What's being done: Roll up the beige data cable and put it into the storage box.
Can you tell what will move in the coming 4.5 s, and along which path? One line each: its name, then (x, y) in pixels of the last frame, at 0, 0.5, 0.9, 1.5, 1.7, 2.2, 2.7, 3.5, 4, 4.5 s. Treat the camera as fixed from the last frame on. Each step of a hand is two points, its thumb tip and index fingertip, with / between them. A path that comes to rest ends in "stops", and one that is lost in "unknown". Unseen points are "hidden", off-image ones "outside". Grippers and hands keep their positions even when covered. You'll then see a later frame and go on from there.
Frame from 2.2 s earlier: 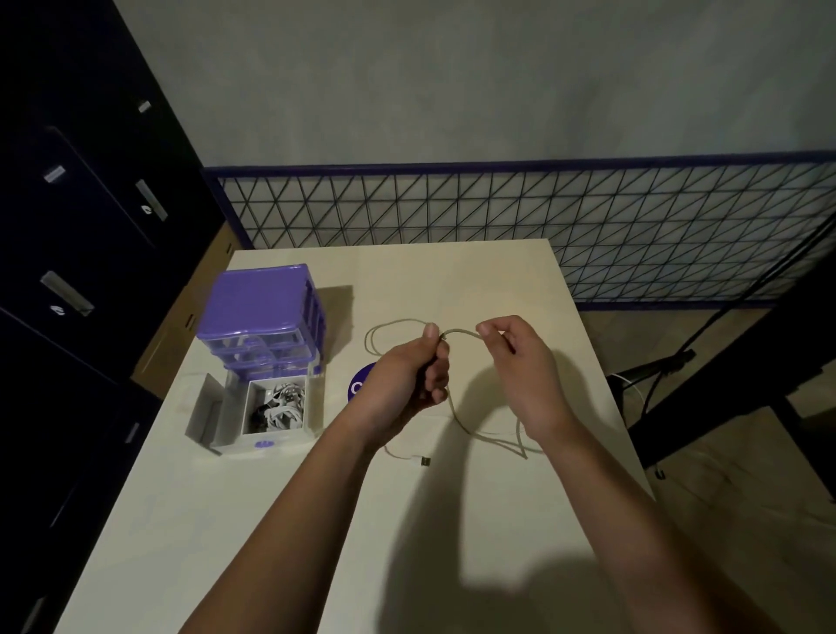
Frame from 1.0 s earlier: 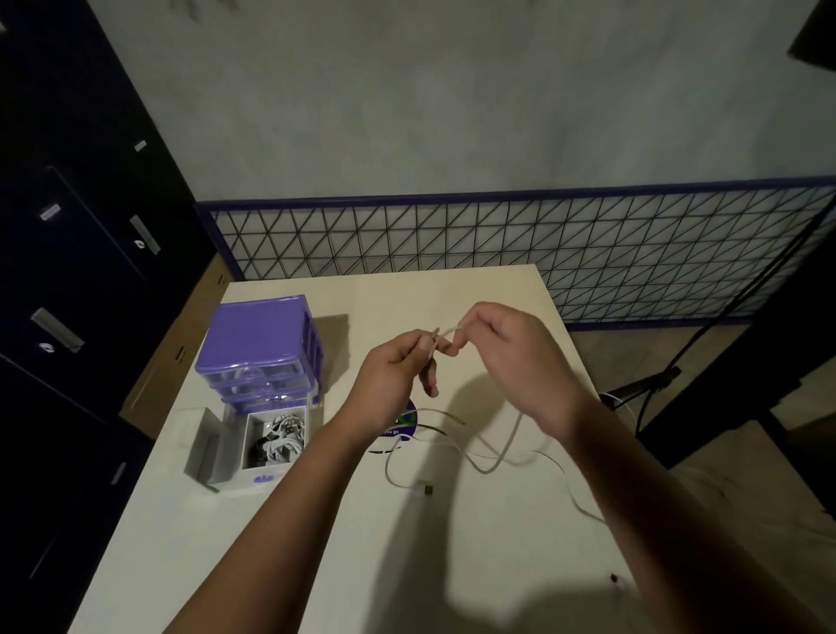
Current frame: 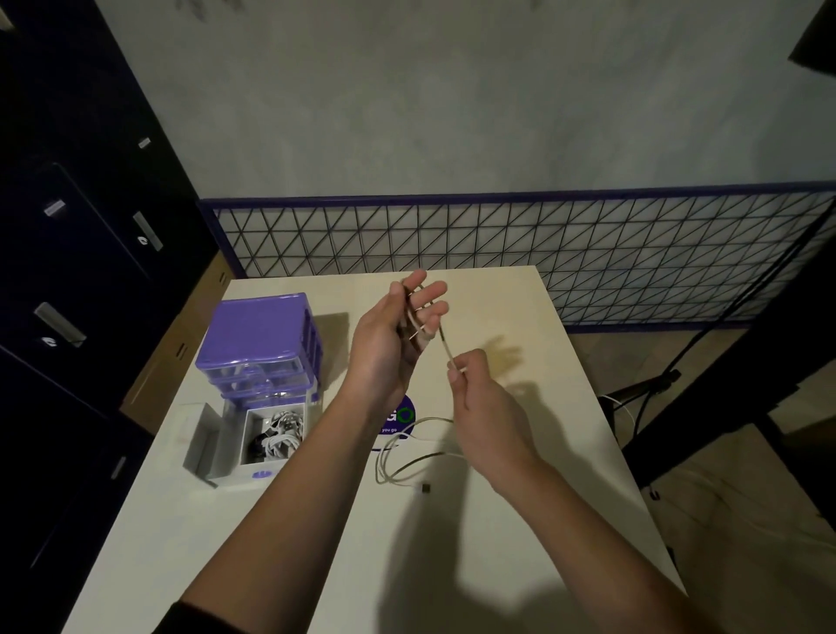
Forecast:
beige data cable: (439, 333) (446, 355) (453, 319) (445, 351) (443, 341) (418, 346) (415, 367) (452, 361) (445, 360) (446, 384)
left hand: (399, 284)/(429, 276) (433, 320)/(452, 319) (436, 320)/(451, 353) (423, 326)/(433, 350) (412, 314)/(434, 317) (388, 313)/(420, 307) (407, 319)/(425, 316) (449, 343)/(447, 388) (432, 337)/(416, 370) (433, 345)/(432, 384)
right hand: (455, 365)/(454, 367) (445, 362)/(453, 390) (473, 311)/(468, 326) (489, 363)/(468, 376) (479, 374)/(467, 387) (442, 389)/(427, 392) (431, 397)/(439, 413) (463, 353)/(468, 357) (450, 353)/(437, 347) (455, 367)/(459, 387)

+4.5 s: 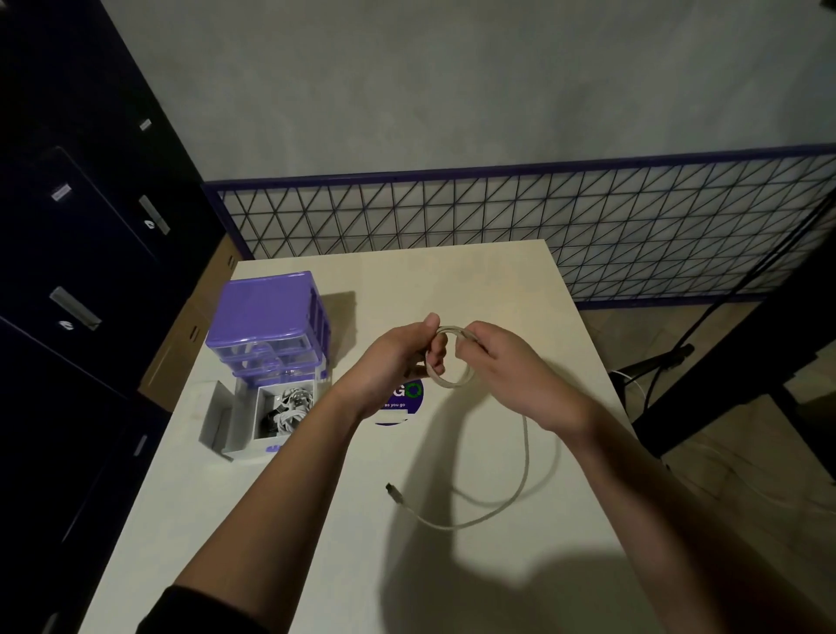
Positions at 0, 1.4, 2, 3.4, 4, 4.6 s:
beige data cable: (451, 356) (467, 335) (456, 334) (460, 333) (414, 297) (450, 319)
left hand: (437, 317)/(436, 355) (444, 321)/(446, 325) (453, 331)/(440, 323) (443, 322)/(455, 327) (388, 295)/(402, 297) (427, 317)/(443, 316)
right hand: (460, 338)/(464, 358) (485, 311)/(486, 345) (467, 311)/(469, 344) (473, 308)/(476, 342) (452, 426)/(449, 427) (499, 346)/(492, 338)

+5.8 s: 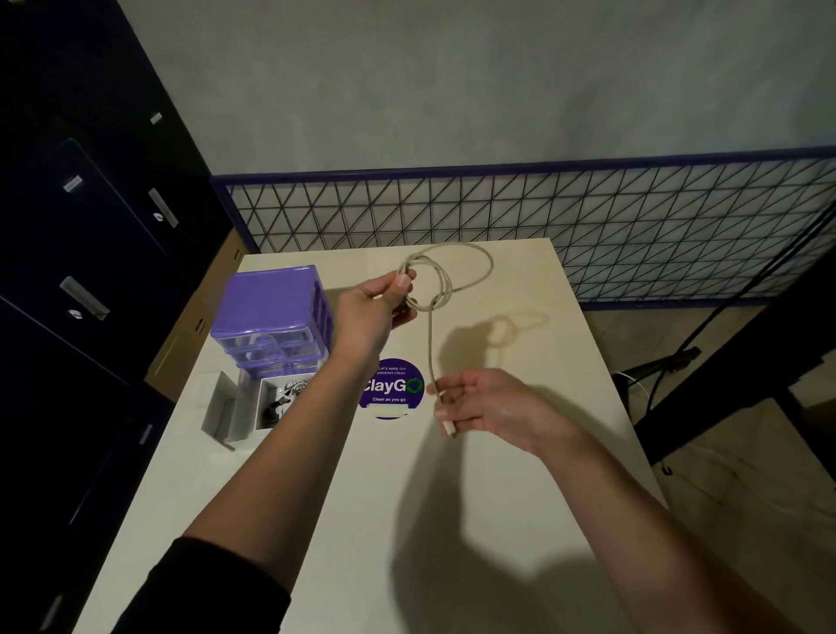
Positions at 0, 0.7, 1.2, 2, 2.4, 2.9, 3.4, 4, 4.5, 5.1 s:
beige data cable: (430, 284) (437, 283) (435, 301) (422, 304) (424, 338) (420, 345) (412, 349) (442, 346) (445, 334) (409, 280)
left hand: (405, 279)/(411, 277) (418, 278)/(418, 271) (415, 289)/(420, 282) (400, 298)/(404, 294) (418, 346)/(408, 325) (393, 324)/(412, 317) (389, 338)/(397, 337) (420, 334)/(422, 326) (421, 321)/(422, 312) (388, 269)/(382, 257)
right hand: (439, 419)/(427, 396) (430, 407)/(437, 381) (449, 350)/(454, 371) (455, 333)/(450, 346) (467, 330)/(448, 326) (465, 345)/(460, 335) (524, 351)/(516, 345) (496, 320)/(468, 324) (442, 351)/(435, 332) (451, 439)/(439, 421)

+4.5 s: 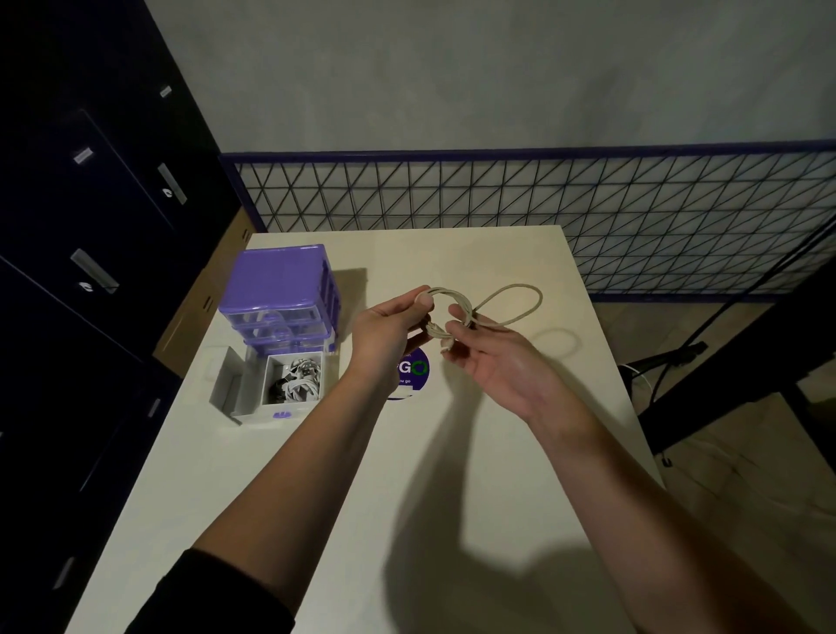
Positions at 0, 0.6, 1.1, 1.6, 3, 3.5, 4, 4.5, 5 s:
beige data cable: (453, 314) (419, 260) (433, 281) (451, 295) (439, 296) (449, 301) (453, 313) (462, 324) (443, 331)
left hand: (430, 300)/(431, 292) (398, 247)/(392, 235) (415, 273)/(411, 261) (426, 293)/(426, 283) (438, 261)/(434, 292) (449, 266)/(445, 290) (438, 287)/(440, 282) (474, 289)/(469, 318) (439, 307)/(445, 316)
right hand: (451, 331)/(444, 312) (455, 419)/(444, 401) (440, 425)/(443, 386) (442, 323)/(445, 330) (444, 304)/(446, 316) (469, 305)/(469, 314) (466, 301)/(473, 315) (466, 304)/(476, 311) (488, 311)/(477, 302)

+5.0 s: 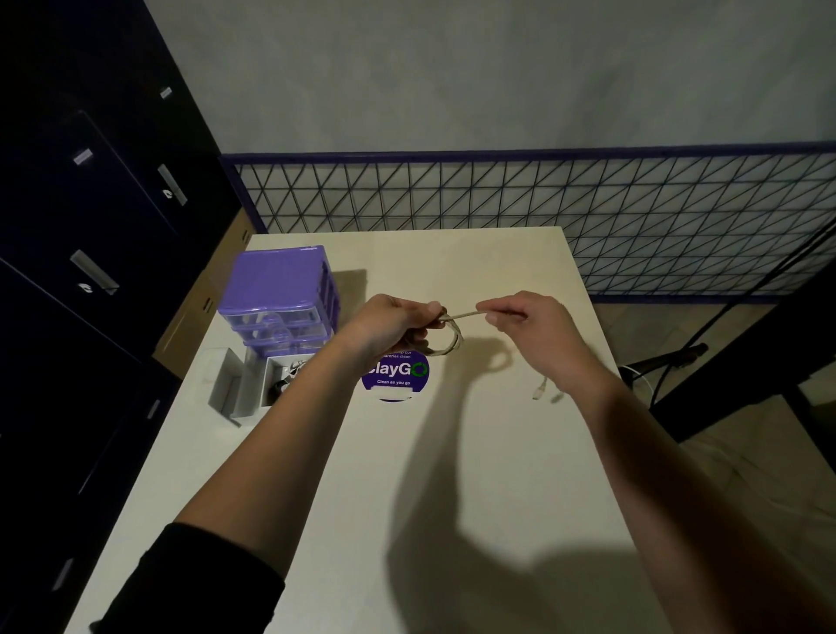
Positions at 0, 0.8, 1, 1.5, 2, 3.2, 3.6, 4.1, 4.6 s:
beige data cable: (443, 333) (450, 308) (455, 315) (454, 315) (443, 304) (446, 310) (454, 313) (446, 315) (444, 294)
left hand: (439, 309)/(444, 318) (439, 287)/(448, 297) (443, 293)/(453, 298) (442, 296)/(453, 304) (429, 286)/(439, 287) (435, 297)/(443, 294) (440, 295)/(445, 293) (430, 295)/(437, 299) (421, 282)/(433, 287)
right hand: (488, 313)/(477, 304) (504, 301)/(491, 306) (498, 293)/(480, 298) (478, 302)/(453, 310) (446, 357)/(440, 335) (448, 333)/(454, 358) (465, 324)/(466, 349) (468, 324)/(465, 339) (467, 358)/(459, 359)

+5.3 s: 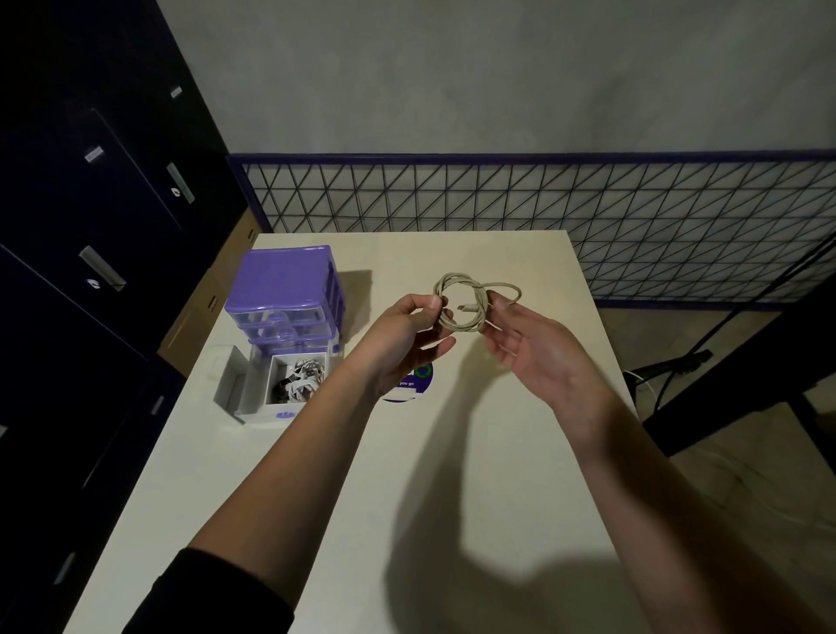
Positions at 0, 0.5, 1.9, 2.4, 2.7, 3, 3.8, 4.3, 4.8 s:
beige data cable: (462, 302) (464, 297) (465, 298) (467, 302) (470, 309) (449, 316) (453, 315) (453, 315) (445, 321)
left hand: (442, 304)/(446, 306) (442, 297)/(445, 299) (445, 275)/(458, 284) (445, 285)/(458, 291) (452, 298)/(460, 306) (444, 296)/(451, 308) (444, 289)/(450, 307) (437, 295)/(446, 312) (430, 309)/(444, 317)
right hand: (494, 303)/(481, 296) (485, 298)/(458, 296) (462, 343)/(466, 316) (463, 352)/(472, 342) (477, 328)/(477, 331) (468, 319)/(462, 321) (472, 339)/(475, 328) (472, 332)/(478, 322) (465, 334)/(475, 321)

